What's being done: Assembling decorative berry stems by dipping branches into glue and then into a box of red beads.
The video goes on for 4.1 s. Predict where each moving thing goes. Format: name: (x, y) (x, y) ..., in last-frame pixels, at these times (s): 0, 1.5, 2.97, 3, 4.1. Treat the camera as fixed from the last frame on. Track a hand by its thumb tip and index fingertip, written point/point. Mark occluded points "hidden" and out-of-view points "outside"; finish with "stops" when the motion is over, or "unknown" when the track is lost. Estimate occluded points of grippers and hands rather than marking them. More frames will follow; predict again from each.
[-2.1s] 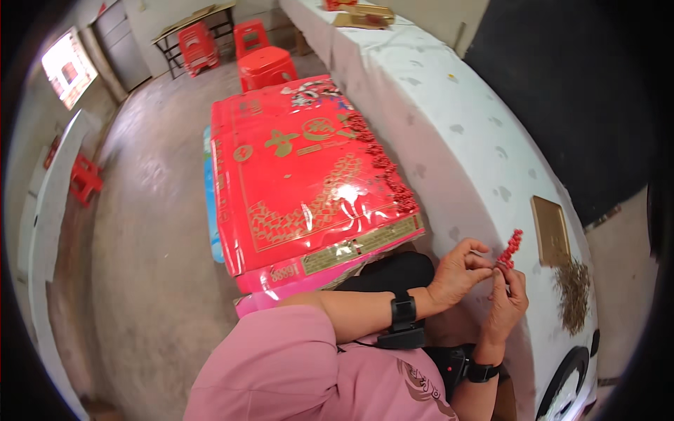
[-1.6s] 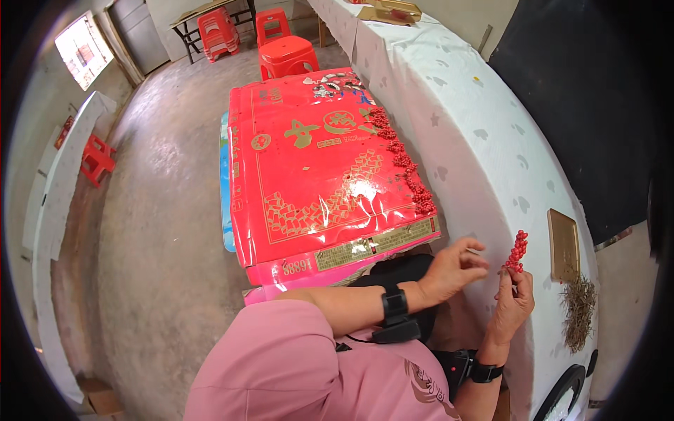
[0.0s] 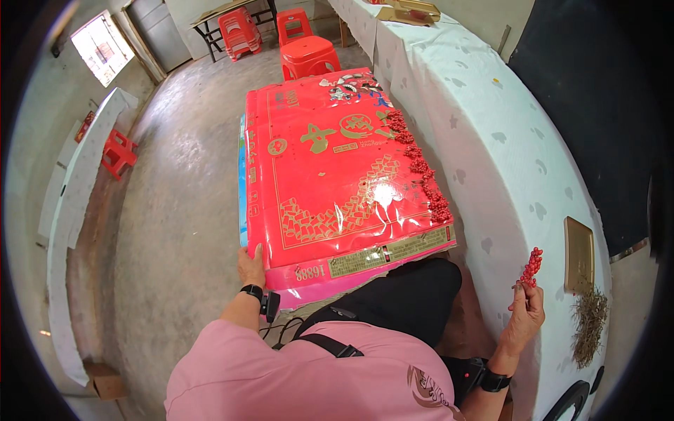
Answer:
red berry stem: (532, 268) (512, 247) (382, 38) (376, 38) (376, 104)
left hand: (260, 246)/(245, 247) (468, 278)/(473, 263) (357, 68)/(355, 60) (350, 60)/(349, 54) (364, 110)/(361, 107)
right hand: (518, 285)/(518, 284) (500, 274)/(503, 269) (550, 271)/(550, 264) (549, 270)/(549, 264) (546, 285)/(551, 284)

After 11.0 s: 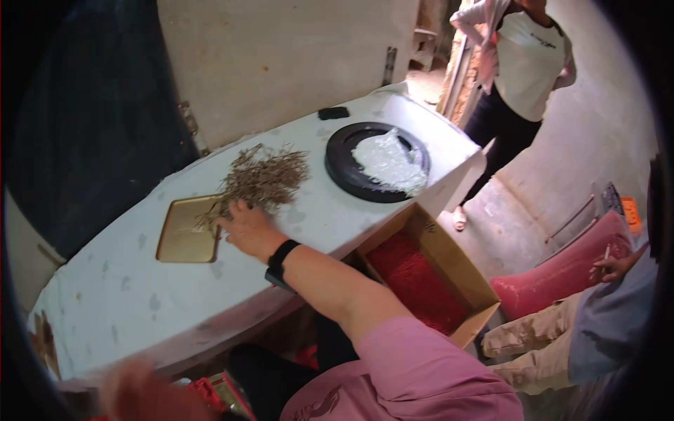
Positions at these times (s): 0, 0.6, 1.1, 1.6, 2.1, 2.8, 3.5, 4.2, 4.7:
small branched twig: hidden (279, 216) (297, 198) (255, 220) (260, 226) (376, 184) (411, 174) (420, 169) (408, 165)
left hand: (154, 341)/(131, 314) (277, 229)/(267, 212) (261, 228)/(257, 220) (263, 230)/(263, 221) (253, 227)/(255, 221) (255, 235)/(240, 219) (255, 238)/(245, 227) (252, 240)/(245, 231) (255, 239)/(247, 232)
right hand: (237, 230)/(229, 216) (285, 211)/(278, 207) (310, 192)/(305, 188) (263, 220)/(258, 211) (268, 236)/(266, 229) (394, 191)/(390, 186) (427, 169)/(426, 170) (440, 165)/(439, 166) (428, 160)/(425, 160)

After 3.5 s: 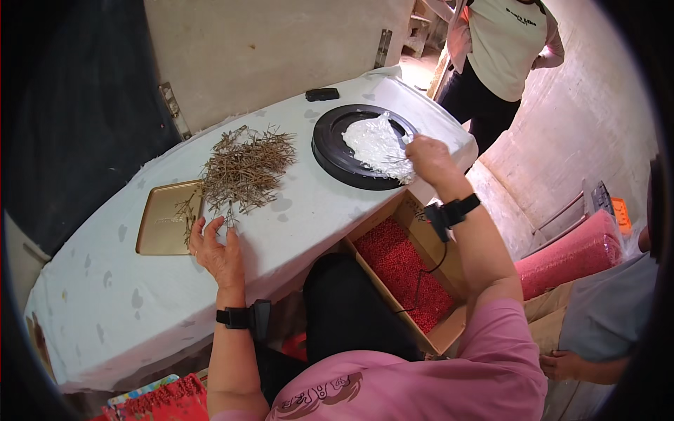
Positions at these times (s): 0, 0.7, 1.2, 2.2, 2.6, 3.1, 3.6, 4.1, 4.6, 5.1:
small branched twig: (395, 158) (404, 153) (392, 148) (407, 152) (401, 155) (409, 144) (410, 137) (408, 171) (409, 161) (411, 164)
right hand: (412, 153)/(411, 154) (426, 149)/(424, 150) (413, 144)/(409, 144) (423, 148)/(417, 146) (418, 156)/(415, 155) (426, 143)/(421, 143) (426, 137)/(424, 135) (428, 171)/(423, 168) (423, 165)/(422, 162) (427, 159)/(426, 159)

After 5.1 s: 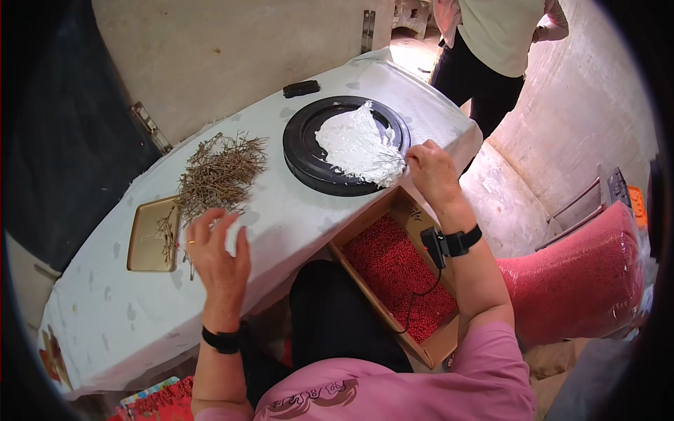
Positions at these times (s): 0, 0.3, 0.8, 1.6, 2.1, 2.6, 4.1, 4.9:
small branched twig: (394, 160) (405, 186) (394, 224) (371, 254) (378, 250) (383, 253) (383, 247) (382, 246)
small plastic scoop: hidden hidden hidden hidden hidden (413, 260) (409, 289) (406, 264)
left hand: (241, 232)/(237, 217) (388, 243)/(390, 233) (399, 243)/(403, 240) (364, 270)/(362, 268) (368, 267)/(365, 265) (369, 261)/(366, 262) (370, 253)/(365, 248) (367, 259)/(365, 250)
right hand: (413, 153)/(412, 153) (424, 198)/(422, 194) (412, 243)/(410, 240) (382, 291)/(384, 287) (407, 306)/(410, 309) (422, 261)/(423, 245) (405, 295)/(411, 280) (401, 274)/(409, 253)

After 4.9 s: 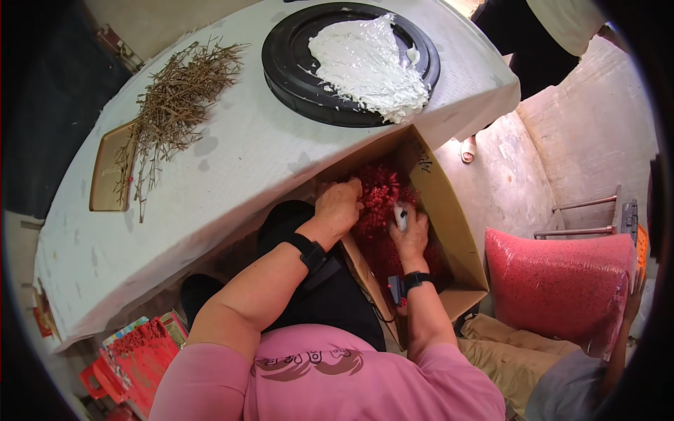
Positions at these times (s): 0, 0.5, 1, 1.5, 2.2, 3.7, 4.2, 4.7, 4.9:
small branched twig: (375, 192) (365, 196) (373, 196) (367, 194) hidden (156, 340) (165, 342) (165, 345) hidden
small plastic scoop: (400, 216) (400, 226) (398, 224) (404, 221) (413, 225) hidden hidden hidden hidden
left hand: (355, 203)/(354, 193) (350, 202)/(349, 195) (350, 207)/(353, 202) (348, 195)/(353, 190) (383, 196)/(381, 195) (165, 353)/(165, 354) (170, 355)/(170, 354) (167, 360)/(164, 360) (145, 340)/(141, 336)
right hand: (392, 226)/(406, 204) (411, 233)/(413, 217) (392, 230)/(403, 212) (416, 228)/(420, 207) (411, 220)/(415, 215) (404, 209)/(402, 199) (380, 226)/(379, 219) (393, 233)/(402, 227) (269, 226)/(272, 217)

